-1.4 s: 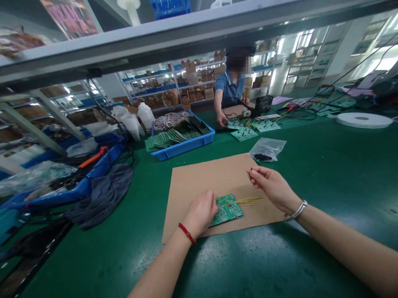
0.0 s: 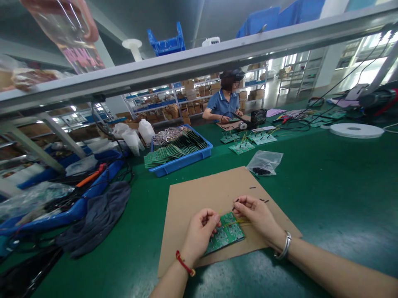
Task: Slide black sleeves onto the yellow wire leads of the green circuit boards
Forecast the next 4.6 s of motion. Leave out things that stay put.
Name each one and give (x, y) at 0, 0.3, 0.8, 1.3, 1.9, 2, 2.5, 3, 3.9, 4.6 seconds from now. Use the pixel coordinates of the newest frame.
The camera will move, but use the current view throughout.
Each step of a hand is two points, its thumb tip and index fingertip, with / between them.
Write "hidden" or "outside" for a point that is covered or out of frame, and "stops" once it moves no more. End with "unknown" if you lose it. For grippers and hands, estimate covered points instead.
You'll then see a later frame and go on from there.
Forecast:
short black sleeve: (236, 203) (230, 210) (230, 210) (231, 209) (230, 211) (230, 210) (227, 214) (228, 215) (219, 220) (216, 224)
left hand: (221, 214)/(219, 222) (222, 217)/(221, 227) (222, 218)/(222, 228) (223, 219)/(222, 228) (223, 218)/(222, 227) (223, 218)/(222, 227) (222, 219)/(222, 228) (223, 219)/(222, 228) (219, 222)/(218, 217) (215, 223)/(219, 227)
right hand: (233, 204)/(234, 205) (230, 210)/(233, 209) (230, 209)/(233, 208) (231, 208)/(233, 207) (231, 210)/(233, 208) (231, 210)/(233, 208) (229, 213)/(229, 212) (228, 212)/(229, 212) (219, 224)/(217, 220) (221, 214)/(220, 217)

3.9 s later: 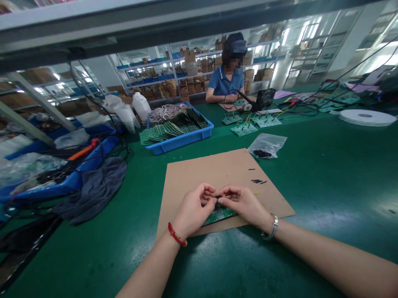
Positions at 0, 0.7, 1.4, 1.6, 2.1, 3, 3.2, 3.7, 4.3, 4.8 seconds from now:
short black sleeve: (218, 196) (214, 200) (211, 204) stops
short black sleeve: hidden hidden hidden hidden (252, 167) (240, 181) (241, 180) (247, 176) (241, 185) (241, 188)
left hand: (217, 198)/(217, 194) (214, 199)/(217, 203) (195, 180)/(196, 177) (188, 179)/(189, 175) (243, 210)/(246, 208) (231, 196)/(231, 201) (230, 196)/(229, 199) (230, 198)/(233, 200) (238, 194)/(238, 201) (238, 194)/(237, 202)
right hand: (217, 200)/(215, 197) (221, 191)/(219, 194) (255, 179)/(252, 179) (257, 179)/(257, 181) (250, 171)/(248, 171) (244, 181)/(239, 181) (245, 179)/(241, 180) (248, 177)/(246, 173) (245, 181)/(244, 183) (244, 183)/(243, 185)

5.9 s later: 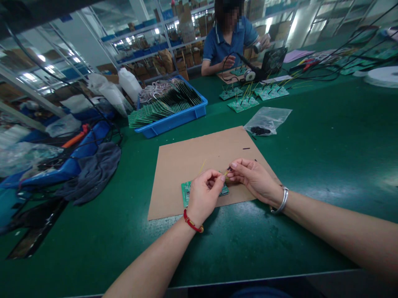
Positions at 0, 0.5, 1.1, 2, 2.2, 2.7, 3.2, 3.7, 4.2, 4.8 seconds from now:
short black sleeve: (230, 169) (229, 169) (222, 173) (208, 182) stops
short black sleeve: hidden hidden hidden hidden (254, 161) (248, 150) (254, 141) (241, 157) (240, 159) (238, 161)
left hand: (225, 176)/(224, 182) (226, 177)/(225, 181) (222, 177)/(219, 172) (202, 174)/(202, 177) (195, 169)/(195, 162) (237, 185)/(240, 184) (229, 172)/(231, 175) (235, 170)/(235, 175) stops
right hand: (231, 164)/(232, 169) (230, 165)/(231, 169) (225, 175)/(218, 172) (248, 149)/(249, 153) (256, 162)/(259, 162) (252, 152)/(251, 154) (253, 143)/(253, 143) (241, 156)/(240, 157) (241, 156)/(241, 159) (239, 157)/(243, 161)

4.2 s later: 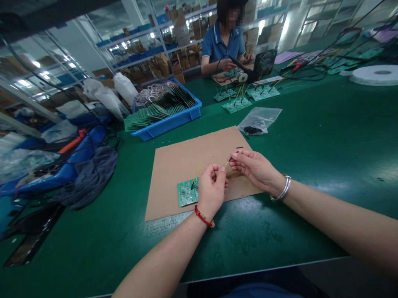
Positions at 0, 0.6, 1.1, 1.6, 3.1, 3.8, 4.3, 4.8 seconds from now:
green circuit board with yellow wires: (198, 190) (198, 190) (198, 190) (198, 190) (198, 190) (191, 157) (194, 147) (193, 148)
short black sleeve: (192, 185) (192, 185) (192, 185) (192, 185) (192, 185) (184, 159) (189, 146) (188, 147)
short black sleeve: (202, 181) (202, 181) (202, 181) (202, 181) (202, 181) (192, 152) (197, 143) (195, 143)
short black sleeve: (231, 158) (230, 160) (229, 163) (227, 167) hidden (203, 142) (207, 137) (205, 138)
left hand: (224, 168)/(225, 173) (226, 168)/(226, 173) (228, 170)/(227, 174) (229, 169)/(223, 167) (189, 187)/(184, 166) (190, 171)/(182, 155) (185, 159)/(182, 149) (179, 178)/(182, 174)
right hand: (232, 155)/(233, 157) (230, 156)/(234, 160) (229, 158)/(233, 164) (225, 164)/(230, 168) (226, 163)/(223, 166) (248, 136)/(247, 132) (240, 144)/(235, 138) (253, 131)/(248, 128)

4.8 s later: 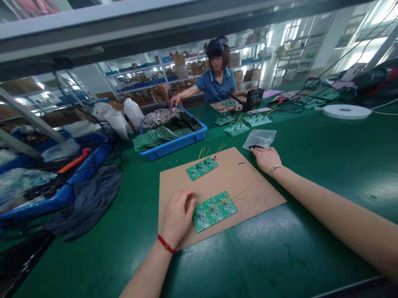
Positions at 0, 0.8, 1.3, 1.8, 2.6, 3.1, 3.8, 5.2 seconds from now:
bunch of short black sleeves: hidden (256, 149) (248, 164) (244, 166) stops
short black sleeve: hidden hidden hidden hidden (245, 163) (234, 182) (232, 186) (227, 190)
left hand: (193, 199)/(195, 195) (196, 203)/(200, 201) (196, 202)/(201, 199) (195, 201)/(199, 199) (200, 204)/(202, 202) (216, 205)/(217, 208) (214, 199)/(215, 205) (221, 198)/(220, 204)
right hand: (256, 153)/(251, 150) (258, 153)/(254, 152) (249, 165)/(245, 165) (248, 163)/(246, 163) (247, 158)/(246, 162) (232, 178)/(232, 185) (231, 182)/(226, 185) (227, 188)/(228, 185)

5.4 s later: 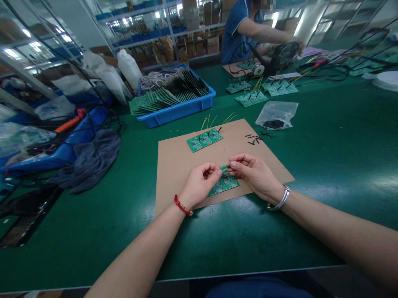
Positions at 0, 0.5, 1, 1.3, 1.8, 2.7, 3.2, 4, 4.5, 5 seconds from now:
short black sleeve: (229, 164) (220, 170) (212, 176) (207, 180) (207, 180) hidden hidden hidden hidden hidden
short black sleeve: hidden hidden hidden hidden hidden (245, 131) (243, 131) (244, 158) (245, 161) (243, 164)
left hand: (222, 171)/(221, 177) (223, 174)/(222, 173) (216, 177)/(218, 179) (206, 173)/(207, 178) (243, 197)/(252, 194) (237, 177)/(241, 177) (238, 178)/(242, 178) (236, 173)/(241, 173) (235, 171)/(236, 178) (234, 171)/(234, 179)
right hand: (230, 164)/(230, 161) (223, 170)/(221, 171) (222, 168)/(220, 168) (236, 173)/(232, 170) (237, 169)/(238, 171) (248, 130)/(245, 131) (247, 134)/(247, 137) (244, 162)/(240, 156) (247, 160)/(245, 160) (244, 162)/(244, 164)

